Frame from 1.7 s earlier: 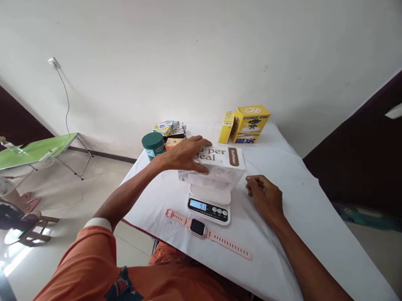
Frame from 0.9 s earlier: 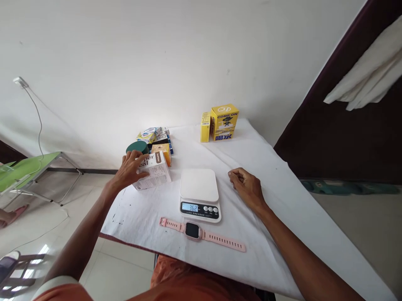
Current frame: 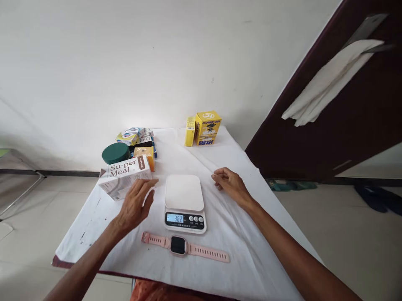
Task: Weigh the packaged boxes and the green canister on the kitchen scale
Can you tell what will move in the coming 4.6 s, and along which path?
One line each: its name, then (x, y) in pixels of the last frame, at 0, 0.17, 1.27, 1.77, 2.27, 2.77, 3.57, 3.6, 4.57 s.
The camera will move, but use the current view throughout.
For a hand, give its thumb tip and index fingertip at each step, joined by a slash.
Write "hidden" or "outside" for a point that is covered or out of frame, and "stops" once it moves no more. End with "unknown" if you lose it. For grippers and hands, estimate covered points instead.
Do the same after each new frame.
flat yellow snack box: (190, 131) (190, 131) (183, 134) (170, 166) (182, 196) (182, 196) (166, 141) (166, 141) (160, 142)
left hand: (150, 191)/(159, 179) (157, 193)/(165, 185) (157, 194)/(165, 185) (153, 194)/(161, 188) (150, 196)/(156, 188) (189, 190)/(186, 159) (168, 136)/(160, 130) (168, 137)/(159, 131) (165, 189)/(168, 177)
right hand: (212, 174)/(215, 174) (207, 156)/(219, 149) (185, 133)/(192, 128) (193, 169)/(194, 154) (219, 180)/(209, 166) (216, 178)/(212, 183) (215, 182)/(213, 185) (215, 182)/(213, 186) (220, 167)/(223, 167)

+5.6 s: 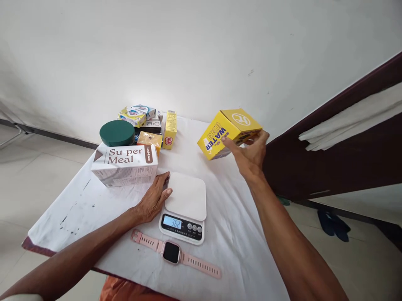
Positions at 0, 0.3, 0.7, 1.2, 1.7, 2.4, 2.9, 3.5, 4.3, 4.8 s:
white Super Meal box: (126, 165) (126, 165) (126, 165) (126, 165) (126, 165) (126, 165) (126, 165) (126, 165) (137, 169) (134, 165)
yellow WATER box: (229, 134) (214, 159) (198, 181) (197, 180) (197, 180) (201, 182) (208, 167) (181, 141) (184, 138) (184, 138)
left hand: (170, 188)/(171, 174) (169, 189)/(170, 173) (165, 190)/(171, 173) (167, 190)/(175, 173) (168, 194)/(174, 173) (169, 197)/(172, 174) (171, 199)/(171, 175) (177, 207)/(175, 177) (135, 177)/(126, 150) (128, 171)/(124, 149)
right hand: (223, 138)/(248, 129) (214, 171)/(236, 149) (198, 204)/(221, 168) (244, 185)/(227, 184) (246, 186)/(224, 188) (204, 216)/(234, 167) (204, 181)/(233, 151) (175, 152)/(195, 132) (207, 177)/(221, 158) (225, 193)/(228, 183)

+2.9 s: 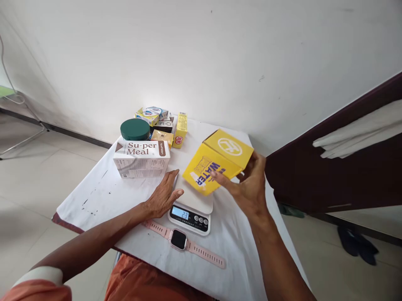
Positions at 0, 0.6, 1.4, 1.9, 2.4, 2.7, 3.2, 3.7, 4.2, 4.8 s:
white Super Meal box: (142, 158) (142, 158) (152, 161) (147, 158) (146, 163) (174, 158) (207, 174) (202, 173) stops
yellow WATER box: (217, 161) (192, 139) (194, 137) stops
left hand: (181, 189)/(181, 170) (186, 196)/(185, 171) (150, 168)/(143, 144) (143, 163)/(141, 143) (140, 171)/(140, 148) (173, 171)/(175, 140) (207, 183)/(211, 155) (159, 171)/(160, 168) (158, 174)/(158, 172) (160, 174)/(158, 174)
right hand: (213, 173)/(241, 148) (186, 148)/(205, 131) (215, 172)/(230, 156) (232, 189)/(235, 181) (230, 189)/(232, 182) (232, 188)/(232, 183) (236, 188)/(234, 184) (237, 189)/(234, 186) (240, 187)/(236, 184) (225, 158)/(232, 151)

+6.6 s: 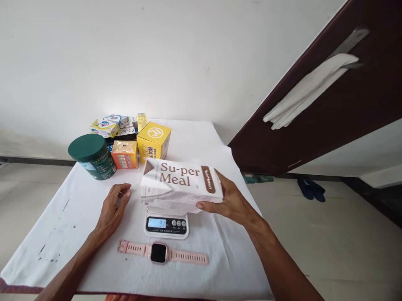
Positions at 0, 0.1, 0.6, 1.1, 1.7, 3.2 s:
white Super Meal box: (181, 185) (193, 183) (203, 125) (199, 123) stops
yellow WATER box: (154, 142) (154, 142) (154, 142) (154, 142) (153, 145) (167, 174)
right hand: (198, 206)/(197, 175) (209, 204)/(206, 172) (205, 131)/(216, 122) (201, 133)/(216, 124) (144, 154)/(163, 128) (204, 175)/(199, 175)

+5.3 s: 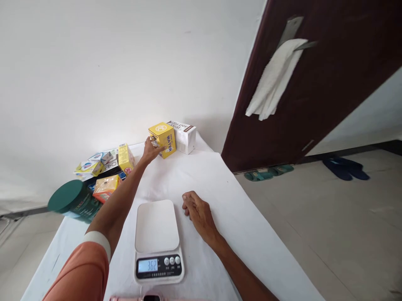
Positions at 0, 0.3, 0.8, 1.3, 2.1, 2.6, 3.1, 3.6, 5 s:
flat yellow snack box: (126, 158) (126, 158) (128, 163) (138, 155) (145, 216) (150, 213) (167, 153) (173, 151) (169, 151)
green canister: (73, 201) (73, 201) (73, 201) (73, 201) (73, 201) (73, 201) (73, 201) (73, 201) (59, 210)
left hand: (169, 147)/(153, 137) (165, 180)/(159, 162) (134, 158)/(123, 155) (132, 160)/(128, 147) (137, 235)/(133, 194) (144, 229)/(140, 201) (161, 154)/(158, 146) (171, 149)/(169, 141) (71, 208)/(29, 202)
right hand: (185, 195)/(183, 203) (181, 197)/(182, 204) (181, 198)/(182, 205) (181, 198)/(182, 204) (181, 200)/(183, 205) (182, 200)/(182, 204) (184, 198)/(183, 204) (184, 196)/(183, 203) (178, 202)/(181, 206)

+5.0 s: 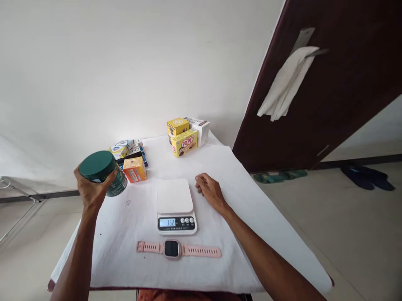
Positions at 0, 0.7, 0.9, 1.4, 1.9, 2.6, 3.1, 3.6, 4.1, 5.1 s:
green canister: (104, 172) (168, 177) (168, 177) (169, 178) (169, 178) (171, 176) (204, 142) (201, 142) stops
small orange box: (135, 170) (135, 170) (135, 170) (135, 170) (135, 170) (135, 170) (135, 170) (135, 170) (135, 167) (170, 184)
left hand: (115, 170)/(86, 162) (181, 183)/(158, 159) (181, 184)/(158, 160) (140, 180)/(147, 178) (141, 183)/(146, 183) (141, 182)/(146, 184) (144, 182)/(148, 185) (144, 183)/(149, 187) (148, 172)/(124, 160) (175, 195)/(161, 170)
right hand: (195, 176)/(196, 182) (197, 175)/(196, 181) (197, 176)/(197, 182) (196, 176)/(197, 182) (194, 178)/(197, 176) (166, 191)/(173, 164) (193, 147)/(208, 137) (192, 154)/(209, 138) (195, 178)/(200, 173) (194, 182)/(193, 182)

